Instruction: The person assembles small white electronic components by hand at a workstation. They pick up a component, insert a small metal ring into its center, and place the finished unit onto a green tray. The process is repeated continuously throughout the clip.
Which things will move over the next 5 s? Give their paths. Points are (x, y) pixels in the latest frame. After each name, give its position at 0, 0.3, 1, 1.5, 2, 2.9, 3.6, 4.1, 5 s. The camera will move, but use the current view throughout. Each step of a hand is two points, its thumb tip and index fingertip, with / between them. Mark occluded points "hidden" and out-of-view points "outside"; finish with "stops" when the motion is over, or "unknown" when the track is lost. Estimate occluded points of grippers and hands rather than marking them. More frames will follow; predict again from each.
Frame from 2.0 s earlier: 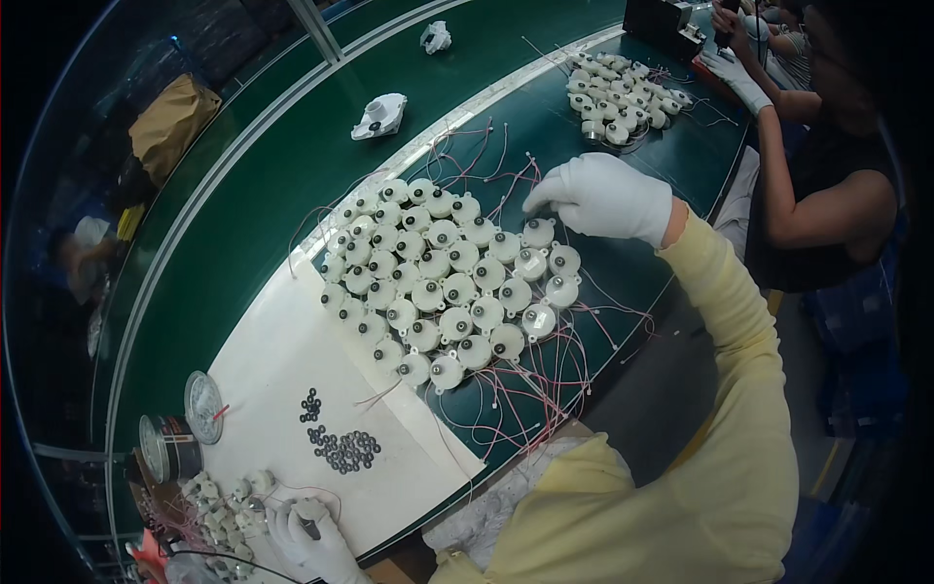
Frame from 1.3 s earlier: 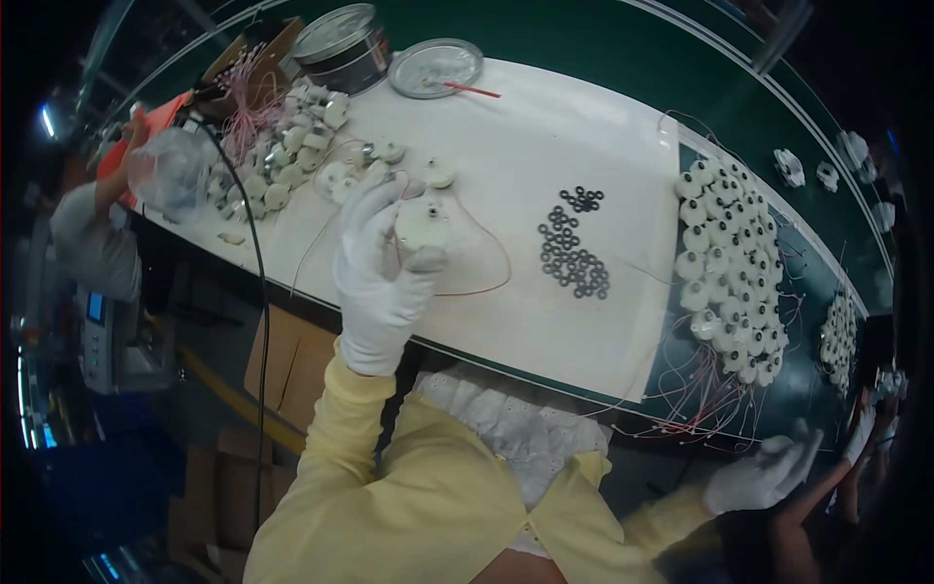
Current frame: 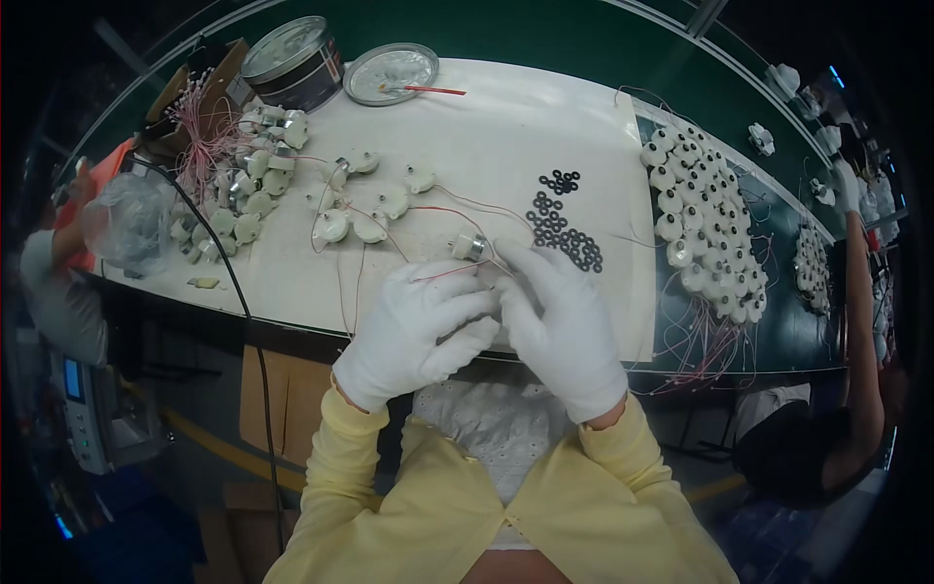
white round motor with wires: (467, 247) (462, 247) (554, 303) (644, 377) (611, 293) (626, 306) (624, 266) (608, 262) (642, 318)
white round motor with wires: (391, 201) (391, 201) (391, 201) (391, 201) hidden hidden (451, 245) (458, 247) (436, 245)
left hand: (496, 332)/(487, 312) (484, 336)/(487, 322) (321, 209)/(300, 165) (383, 162)/(366, 121) (430, 178)/(426, 155) (442, 232)/(444, 212) (460, 258)/(469, 231) (463, 255)/(472, 230) (449, 250)/(453, 224)
right hand: (510, 290)/(507, 242) (483, 258)/(478, 222) (545, 349)/(565, 217) (633, 404)/(618, 306) (603, 300)/(613, 275) (619, 294)/(638, 281) (633, 281)/(625, 252) (626, 279)/(612, 256) (643, 348)/(639, 316)

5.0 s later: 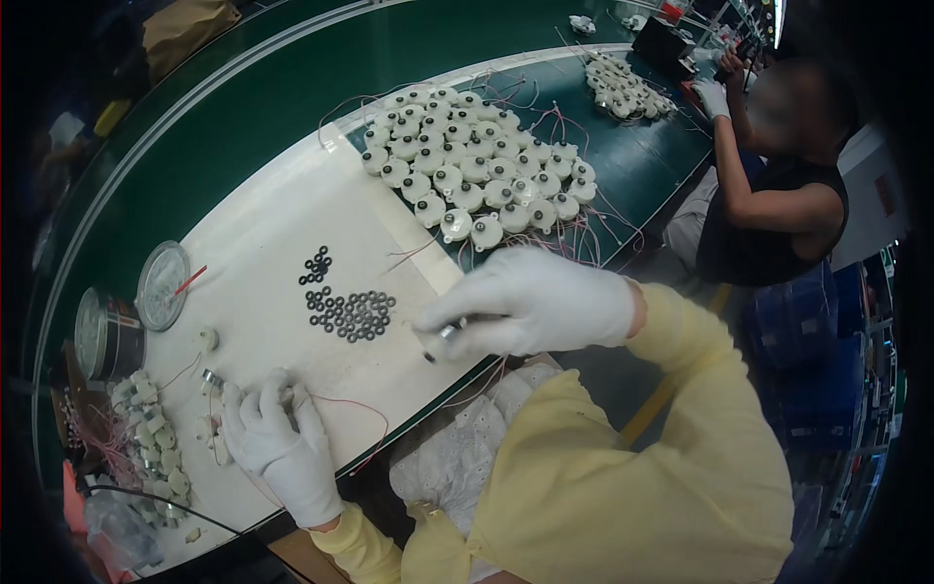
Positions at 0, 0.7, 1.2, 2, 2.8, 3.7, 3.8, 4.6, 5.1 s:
white round motor with wires: (442, 336) (634, 152) (552, 113) (531, 118) (564, 91) hidden hidden hidden hidden
white round motor with wires: (283, 397) (278, 402) (274, 414) (269, 416) (265, 433) (459, 397) (486, 390) (543, 330) (537, 342)
white round motor with wires: (209, 339) (209, 339) (209, 339) (209, 339) (209, 339) (209, 339) (209, 339) (209, 339) (236, 337)
small dark metal ring: (429, 356) (514, 174) (543, 110) hidden hidden hidden hidden hidden hidden
left hand: (291, 396)/(274, 378) (286, 394)/(273, 380) (285, 404)/(270, 388) (284, 406)/(257, 383) (278, 425)/(265, 415) (505, 441)/(507, 419) (456, 456)/(451, 433) (232, 396)/(179, 379) (245, 330)/(229, 327)
right hand: (470, 354)/(451, 324) (614, 132)/(604, 146) (531, 98)/(531, 118) (528, 121)/(519, 113) (570, 349)/(534, 324) (430, 378)/(409, 420) (432, 353)/(435, 423) (498, 280)/(480, 355) (525, 323)/(510, 329)

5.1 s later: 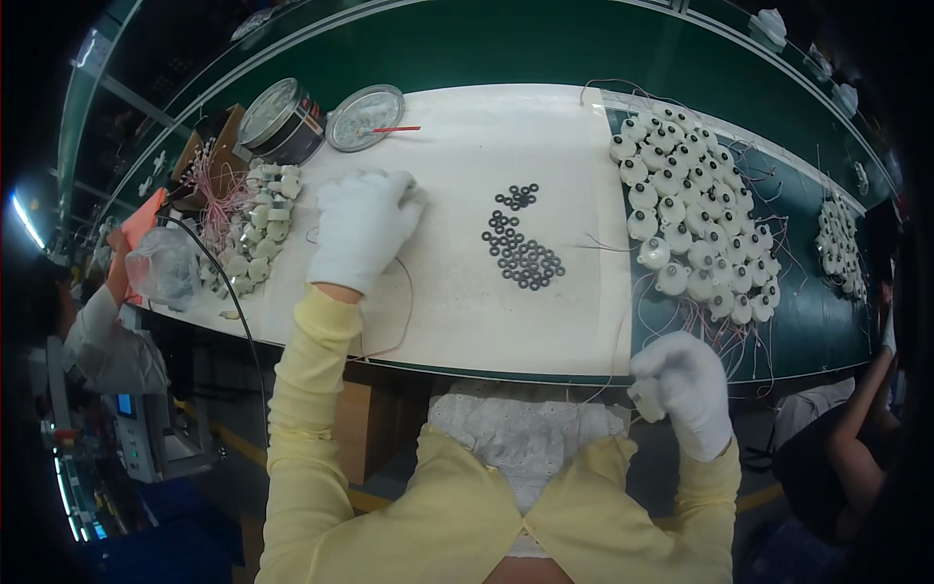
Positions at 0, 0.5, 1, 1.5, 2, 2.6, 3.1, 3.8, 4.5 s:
white round motor with wires: (647, 397) (604, 303) (589, 277) (582, 273) (590, 302) (826, 324) (755, 211) (755, 224) hidden
white round motor with wires: (412, 196) (429, 263) (437, 321) (434, 322) (437, 321) (422, 318) (417, 317) (409, 315) (428, 323)
left hand: (421, 196)/(408, 184) (440, 264)/(431, 245) (462, 313)/(446, 307) (465, 314)/(445, 308) (462, 315)/(447, 305) (435, 309)/(429, 298) (427, 309)/(422, 298) (419, 308)/(416, 298) (436, 320)/(430, 296)
right hand: (651, 375)/(634, 369) (601, 315)/(619, 303) (587, 286)/(589, 261) (582, 279)/(590, 256) (593, 318)/(595, 289) (858, 312)/(808, 279) (752, 219)/(744, 196) (762, 213)/(754, 210) (815, 280)/(810, 254)

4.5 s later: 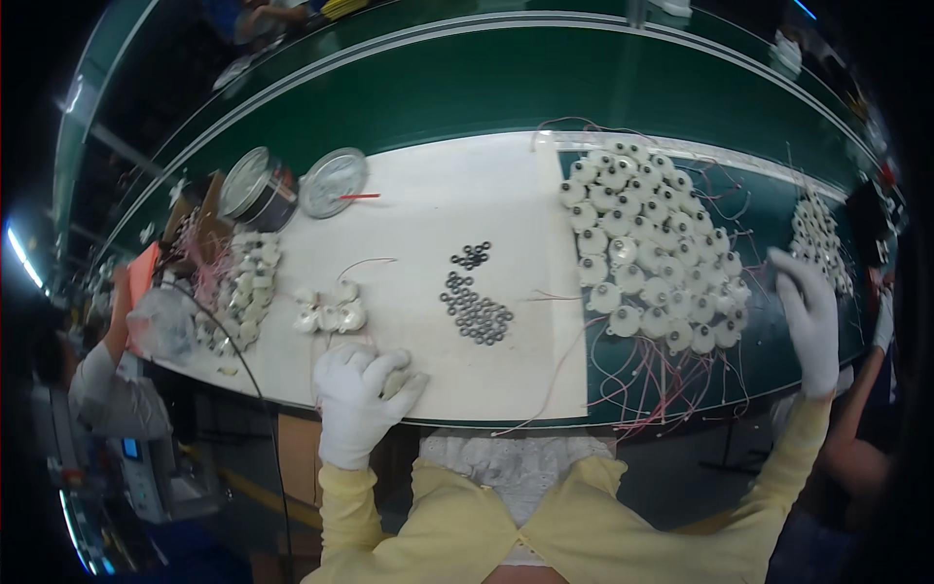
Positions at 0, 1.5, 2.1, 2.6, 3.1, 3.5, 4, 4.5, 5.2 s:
white round motor with wires: (394, 383) (550, 380) (535, 311) (530, 317) (550, 317) (525, 313) (540, 332) stops
white round motor with wires: (347, 292) (367, 287) (385, 433) (425, 406) (426, 409) (423, 414) (422, 413) (423, 412) (423, 422)
left hand: (405, 377)/(395, 357) (379, 279)/(359, 275) (419, 431)/(395, 408) (443, 405)/(426, 386) (443, 410)/(427, 387) (443, 415)/(428, 389) (441, 416)/(428, 390) (441, 415)/(428, 387) (436, 425)/(429, 391)
right hand: (779, 287)/(771, 262) (533, 390)/(537, 357) (531, 315)/(535, 297) (521, 317)/(538, 307) (540, 320)/(545, 311) (532, 321)/(525, 302) (555, 341)/(541, 327) (548, 353)/(547, 331) (570, 345)/(547, 334)

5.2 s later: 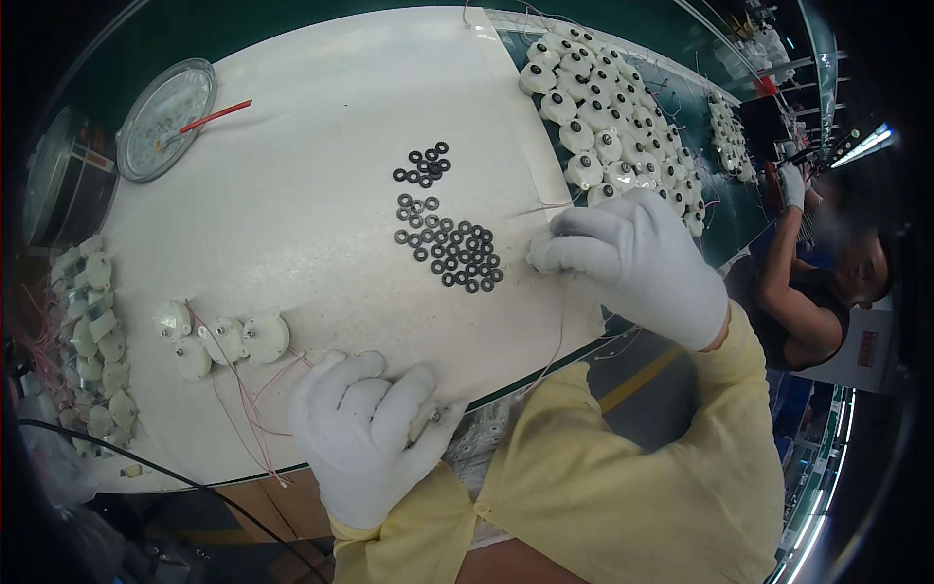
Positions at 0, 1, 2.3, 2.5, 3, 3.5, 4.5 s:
white round motor with wires: (544, 255) (534, 257) (555, 243) (545, 243) (554, 251) (580, 269) (541, 254)
white round motor with wires: (425, 419) (415, 407) (418, 393) (423, 399) (425, 401) (416, 401) (413, 389)
left hand: (434, 412)/(424, 379) (433, 392)/(417, 379) (427, 378)/(412, 364) (433, 382)/(419, 365) (431, 386)/(420, 365) (429, 380)/(415, 367) (422, 370)/(408, 354)
right hand: (581, 262)/(553, 254) (556, 268)/(544, 261) (575, 257)/(556, 236) (556, 254)/(550, 237) (579, 257)/(559, 246) (585, 284)/(581, 239) (543, 259)/(518, 247)

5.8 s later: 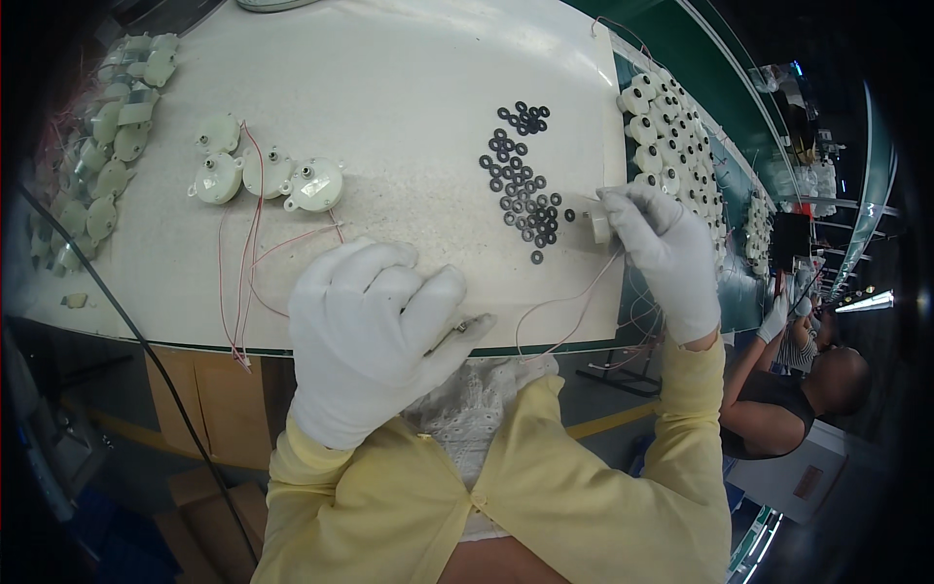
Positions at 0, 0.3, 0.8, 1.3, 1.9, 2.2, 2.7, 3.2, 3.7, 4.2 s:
white round motor with wires: (603, 220) (583, 221) (592, 298) (609, 307) (790, 332) (755, 244) (716, 183) (714, 180) (728, 190) hidden
white round motor with wires: (454, 330) (454, 330) (448, 330) (431, 314) (398, 304) (381, 300) (359, 297) (376, 294) (386, 297) hidden
small dark metal ring: hidden hidden hidden (596, 301) (678, 223) (697, 201) (718, 178) (714, 175) (729, 185) hidden
left hand: (448, 317)/(450, 287) (448, 320)/(450, 286) (447, 319)/(451, 285) (439, 302)/(441, 277) (408, 295)/(417, 273) (395, 292)/(401, 269) (368, 281)/(372, 260) (392, 262)/(395, 247) (407, 259)/(402, 254) (280, 290)/(275, 252)
right hand: (609, 202)/(598, 203) (582, 216)/(588, 209) (578, 296)/(600, 281) (623, 297)/(597, 274) (796, 306)/(760, 284) (734, 231)/(727, 216) (712, 172)/(694, 172) (708, 177)/(699, 162) (781, 223)/(789, 207) (683, 398)/(708, 399)

